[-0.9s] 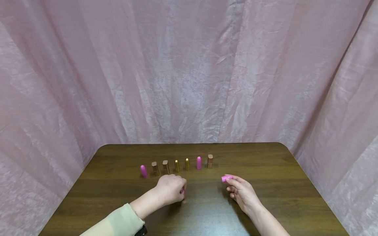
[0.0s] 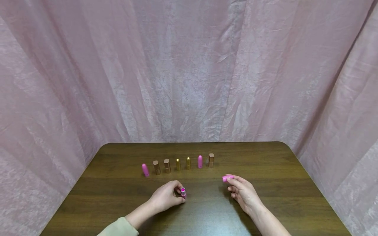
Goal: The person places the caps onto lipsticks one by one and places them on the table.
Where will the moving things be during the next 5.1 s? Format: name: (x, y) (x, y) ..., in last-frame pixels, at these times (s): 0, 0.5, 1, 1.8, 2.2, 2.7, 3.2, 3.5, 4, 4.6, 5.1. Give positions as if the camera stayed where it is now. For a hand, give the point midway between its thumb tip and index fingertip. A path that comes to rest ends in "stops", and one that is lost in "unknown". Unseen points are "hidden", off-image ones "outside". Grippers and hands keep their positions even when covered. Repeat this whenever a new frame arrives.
pink lipstick cap: (228, 178) (226, 179) (224, 179) (214, 177) (209, 179) (207, 179) (207, 181) (207, 182) (199, 183) (152, 177) (134, 171)
pink lipstick base: (183, 193) (184, 189) (190, 185) (198, 179) (198, 180) (197, 181) (197, 182) (197, 184) (190, 187) (151, 183) (136, 177)
left hand: (182, 196) (181, 192) (188, 186) (194, 180) (196, 181) (198, 181) (198, 182) (197, 184) (192, 186) (151, 182) (134, 175)
right hand: (224, 177) (223, 177) (220, 178) (210, 175) (206, 177) (205, 178) (204, 180) (204, 181) (203, 181) (225, 177) (236, 176)

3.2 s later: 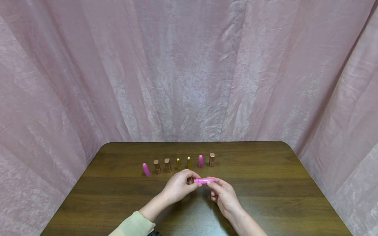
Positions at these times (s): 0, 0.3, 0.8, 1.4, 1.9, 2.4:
pink lipstick cap: (208, 181) (207, 181) (199, 183) (152, 177) (135, 170) (134, 170)
pink lipstick base: (198, 182) (197, 183) (191, 186) (152, 183) (136, 176) (136, 175)
left hand: (199, 182) (198, 184) (193, 186) (152, 181) (135, 174) (135, 173)
right hand: (205, 179) (204, 181) (203, 180) (225, 176) (236, 175) (238, 177)

